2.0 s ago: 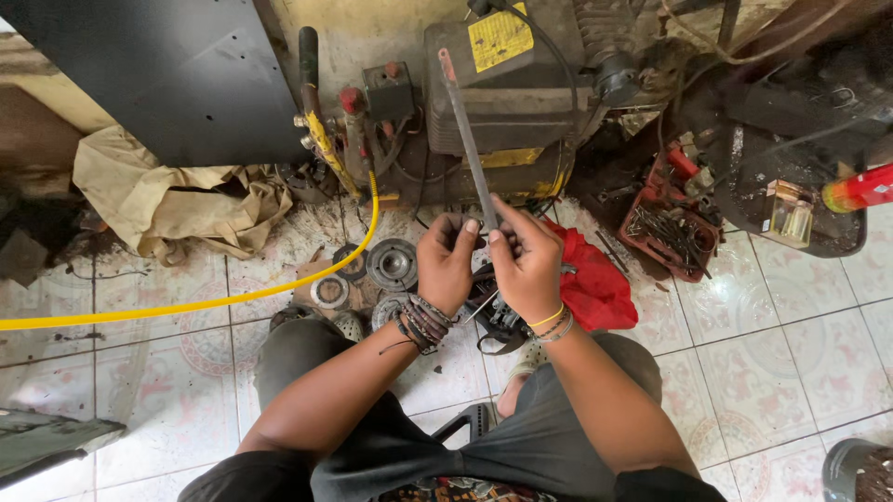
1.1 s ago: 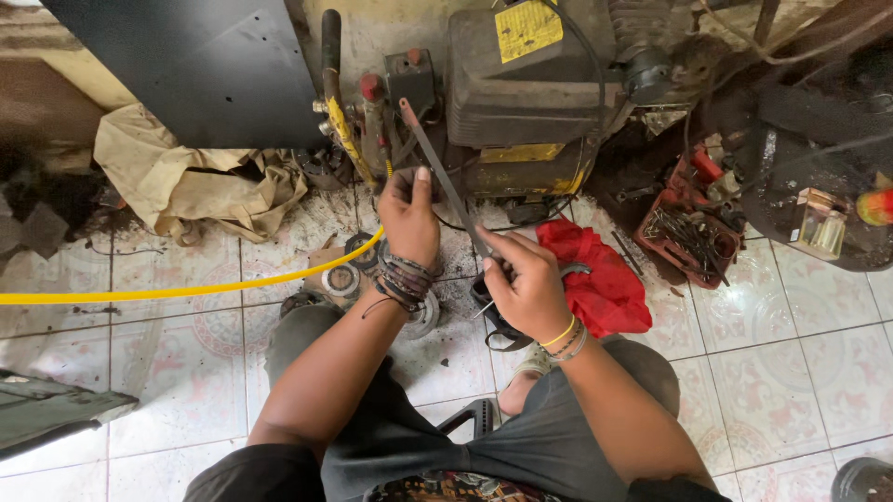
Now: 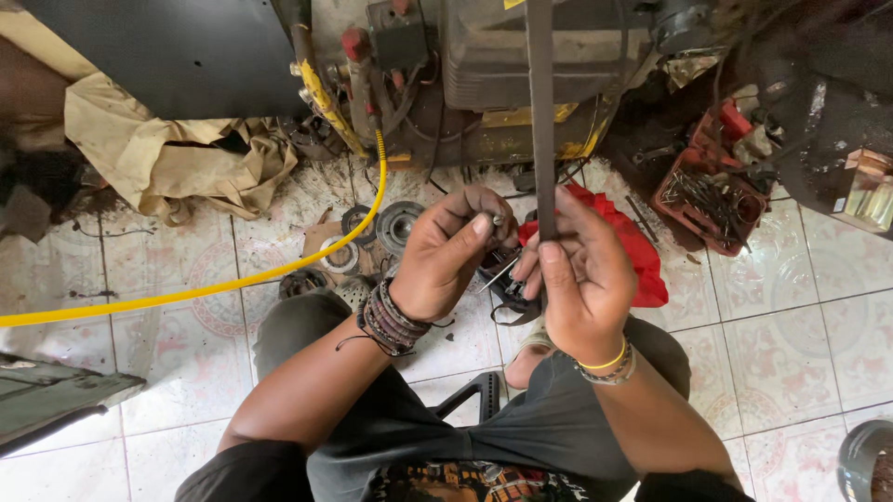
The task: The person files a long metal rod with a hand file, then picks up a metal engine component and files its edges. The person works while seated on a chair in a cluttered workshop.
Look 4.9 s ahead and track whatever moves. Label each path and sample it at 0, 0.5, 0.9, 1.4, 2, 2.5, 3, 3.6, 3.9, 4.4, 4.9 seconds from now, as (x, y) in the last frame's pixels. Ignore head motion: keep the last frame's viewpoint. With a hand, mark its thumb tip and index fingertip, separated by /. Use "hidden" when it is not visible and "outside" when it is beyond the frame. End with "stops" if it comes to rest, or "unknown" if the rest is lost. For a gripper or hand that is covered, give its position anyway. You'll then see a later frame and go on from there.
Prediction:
hacksaw blade with orange tip: (543, 125) (544, 111) (534, 108) (458, 133) (479, 128) (475, 125) (453, 127) (505, 121) (509, 140) (518, 144) (493, 129)
small metal part: (497, 220) (507, 236) (506, 242) (506, 236) (508, 237) (493, 221) (469, 205) (508, 231) (514, 231) (517, 233) (507, 228)
left hand: (486, 216)/(498, 211) (496, 234)/(509, 230) (502, 238)/(510, 228) (499, 231)/(504, 222) (501, 235)/(501, 229) (483, 221)/(486, 217) (462, 205)/(465, 205) (500, 228)/(502, 223) (504, 231)/(503, 223) (515, 236)/(512, 225) (502, 230)/(498, 225)
right hand: (554, 244)/(564, 194) (560, 241)/(567, 197) (554, 243)/(563, 198) (532, 242)/(533, 212) (527, 240)/(526, 213) (517, 240)/(515, 210) (504, 251)/(501, 219) (524, 237)/(533, 203) (521, 234)/(521, 223) (529, 232)/(519, 228) (527, 252)/(523, 214)

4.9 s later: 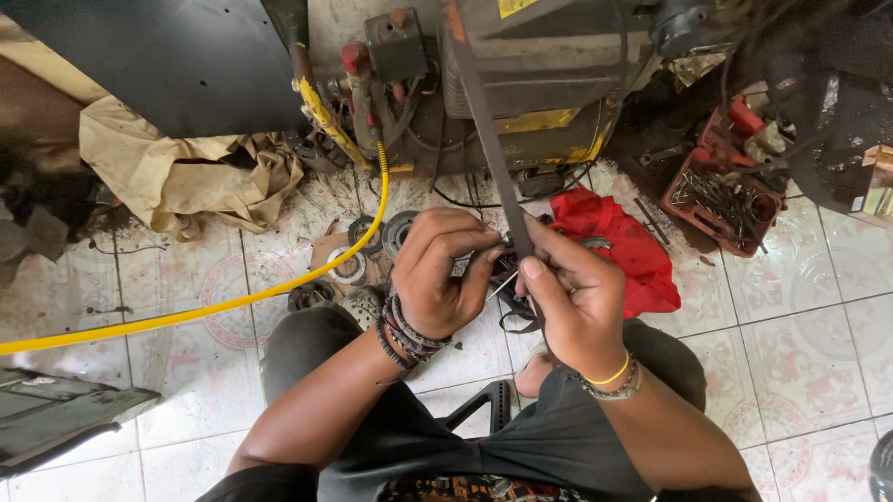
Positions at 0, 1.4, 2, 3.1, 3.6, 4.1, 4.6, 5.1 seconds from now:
hacksaw blade with orange tip: (490, 139) (466, 147) (470, 151) (478, 146) (474, 149) (471, 147) (465, 151) (467, 145)
small metal part: (505, 240) (497, 240) (502, 241) (485, 235) (508, 245) (503, 241) (490, 232) (494, 235)
left hand: (500, 242)/(496, 237) (484, 234)/(488, 232) (486, 237)/(493, 237) (472, 232)/(478, 229) (498, 242)/(500, 240) (487, 236)/(494, 233) (477, 228)/(481, 226) (477, 229)/(486, 227)

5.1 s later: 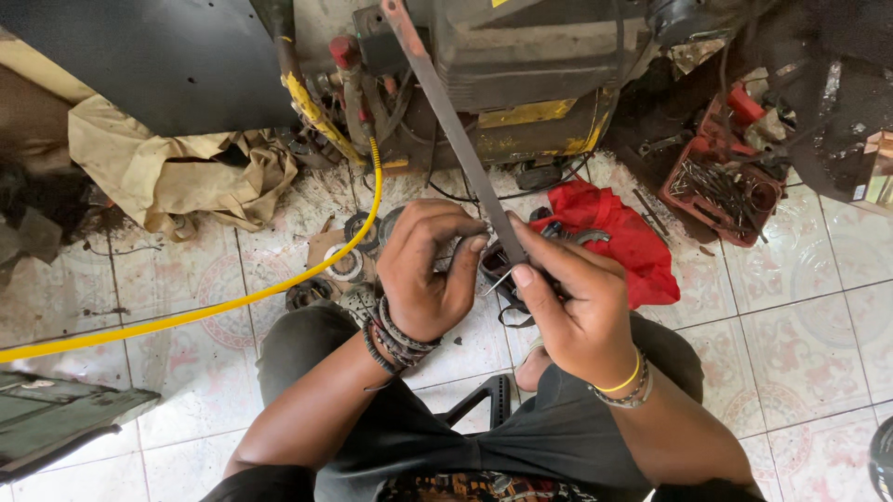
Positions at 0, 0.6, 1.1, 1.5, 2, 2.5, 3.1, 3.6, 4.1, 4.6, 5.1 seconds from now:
hacksaw blade with orange tip: (459, 139) (457, 142) (452, 148) (462, 142) (461, 138) (466, 132) (468, 130) (472, 126) stops
small metal part: (488, 233) (490, 235) (482, 231) (494, 234) (488, 219) (484, 201) (480, 187) (479, 186) (480, 186) stops
left hand: (471, 227)/(480, 225) (472, 228)/(481, 226) (469, 225)/(472, 225) (482, 234)/(485, 231) (476, 219)/(477, 219) (474, 201)/(474, 200) (466, 185)/(469, 186) (463, 184)/(467, 183) (468, 185)/(467, 186) stops
right hand: (526, 266)/(515, 229) (527, 267)/(514, 228) (521, 271)/(510, 234) (522, 260)/(511, 219) (519, 248)/(510, 206) (510, 226)/(502, 189) (504, 213)/(497, 177) stops

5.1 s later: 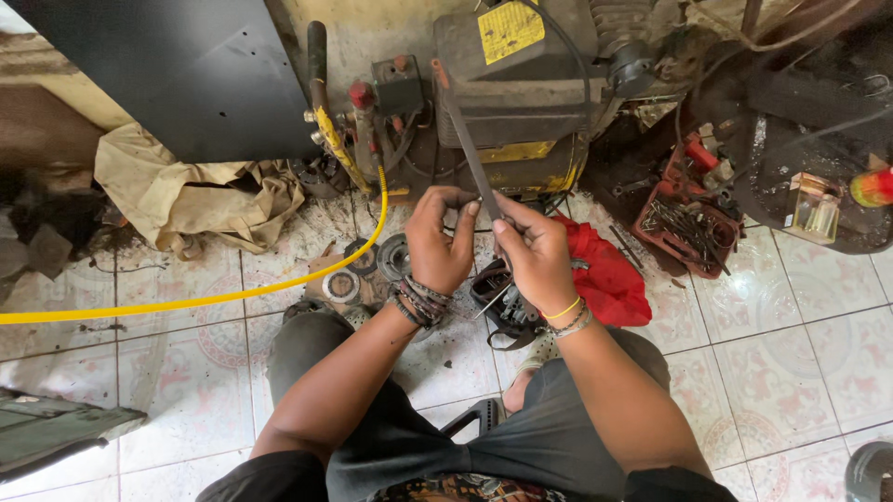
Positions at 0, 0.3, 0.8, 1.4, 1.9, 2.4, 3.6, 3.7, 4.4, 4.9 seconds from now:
hacksaw blade with orange tip: (470, 152) (468, 152) (468, 153) (468, 152) (470, 152) (468, 151) (463, 146) (461, 145) (451, 153) (444, 169)
small metal part: (480, 201) (472, 194) (476, 198) (474, 198) (476, 200) (475, 200) (481, 217) (482, 218) (476, 218) (461, 209)
left hand: (470, 200)/(469, 201) (461, 195)/(461, 195) (467, 199)/(467, 199) (464, 197)/(464, 200) (469, 199)/(468, 200) (467, 198)/(466, 200) (475, 216)/(483, 219) (480, 217)/(487, 222) (470, 218)/(473, 222) (455, 204)/(461, 211)
right hand: (496, 222)/(491, 194) (497, 224)/(493, 195) (495, 225)/(491, 195) (494, 226)/(491, 197) (495, 227)/(492, 198) (491, 225)/(489, 198) (513, 236)/(507, 203) (508, 233)/(501, 199) (506, 239)/(494, 205) (504, 241)/(486, 212)

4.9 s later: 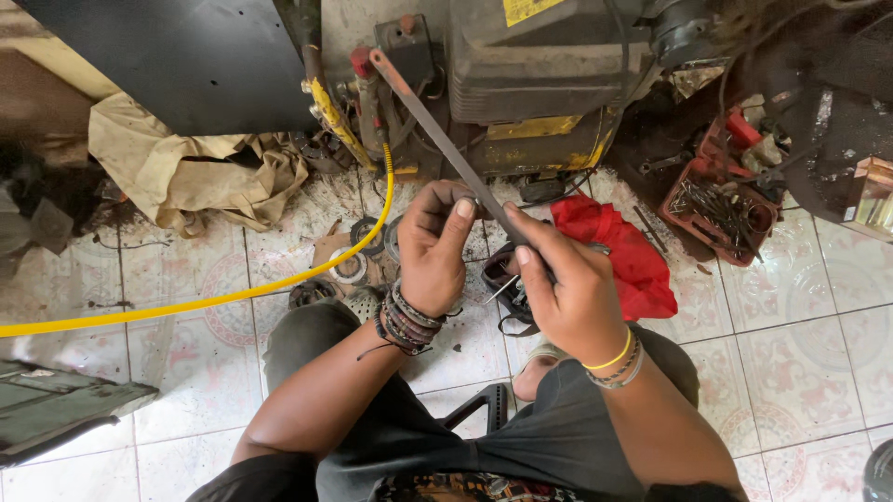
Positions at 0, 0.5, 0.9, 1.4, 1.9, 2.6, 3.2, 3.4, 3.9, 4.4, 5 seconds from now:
hacksaw blade with orange tip: (455, 159) (473, 134) (474, 133) (471, 135) (462, 145) (475, 136) (465, 140) (458, 150) (462, 139) (468, 134) (454, 149)
small metal part: (474, 204) (499, 219) (503, 223) (496, 220) (479, 206) (496, 211) (483, 198) (467, 188) (482, 197) (490, 205) (463, 186)
left hand: (467, 198)/(474, 206) (492, 219)/(496, 221) (503, 228)/(506, 233) (490, 220)/(491, 225) (472, 207)/(477, 213) (488, 209)/(491, 213) (477, 196)/(483, 201) (460, 187)/(468, 191) (475, 194)/(481, 198) (485, 202)/(488, 205) (456, 184)/(462, 188)
right hand: (523, 245)/(503, 211) (532, 244)/(519, 202) (529, 238)/(512, 193) (523, 240)/(507, 197) (520, 248)/(499, 205) (527, 239)/(509, 197) (520, 238)/(500, 197) (513, 245)/(493, 205) (519, 239)/(498, 197) (523, 237)/(503, 196) (511, 245)/(489, 204)

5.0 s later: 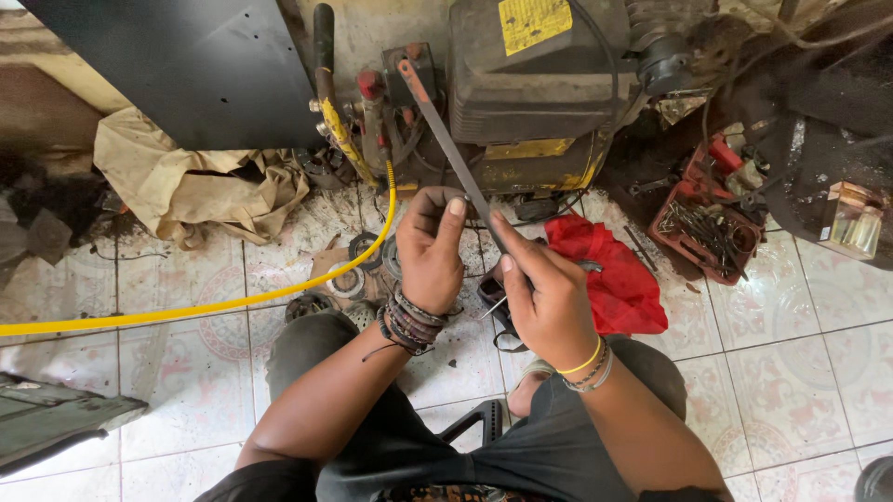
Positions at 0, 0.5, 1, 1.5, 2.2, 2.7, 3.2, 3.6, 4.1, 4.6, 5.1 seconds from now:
hacksaw blade with orange tip: (459, 166) (477, 150) (475, 147) (469, 154) (466, 159) (467, 154) (454, 169) (478, 159) (480, 148) stops
small metal part: (465, 201) (488, 215) (490, 218) (487, 216) (485, 215) (488, 220) (458, 197) (460, 194) (499, 224) stops
left hand: (458, 199)/(464, 203) (480, 211)/(487, 216) (480, 218)/(485, 223) (479, 215)/(485, 221) (479, 214)/(485, 217) (483, 217)/(487, 221) (451, 195)/(459, 196) (449, 193)/(458, 196) (491, 221)/(495, 228) stops
right hand: (511, 256)/(490, 217) (528, 244)/(511, 200) (522, 242)/(507, 204) (519, 247)/(501, 213) (522, 248)/(500, 210) (521, 250)/(501, 211) (513, 257)/(492, 221) (535, 251)/(518, 210) (525, 239)/(511, 198) (523, 248)/(506, 210) (524, 246)/(507, 209)

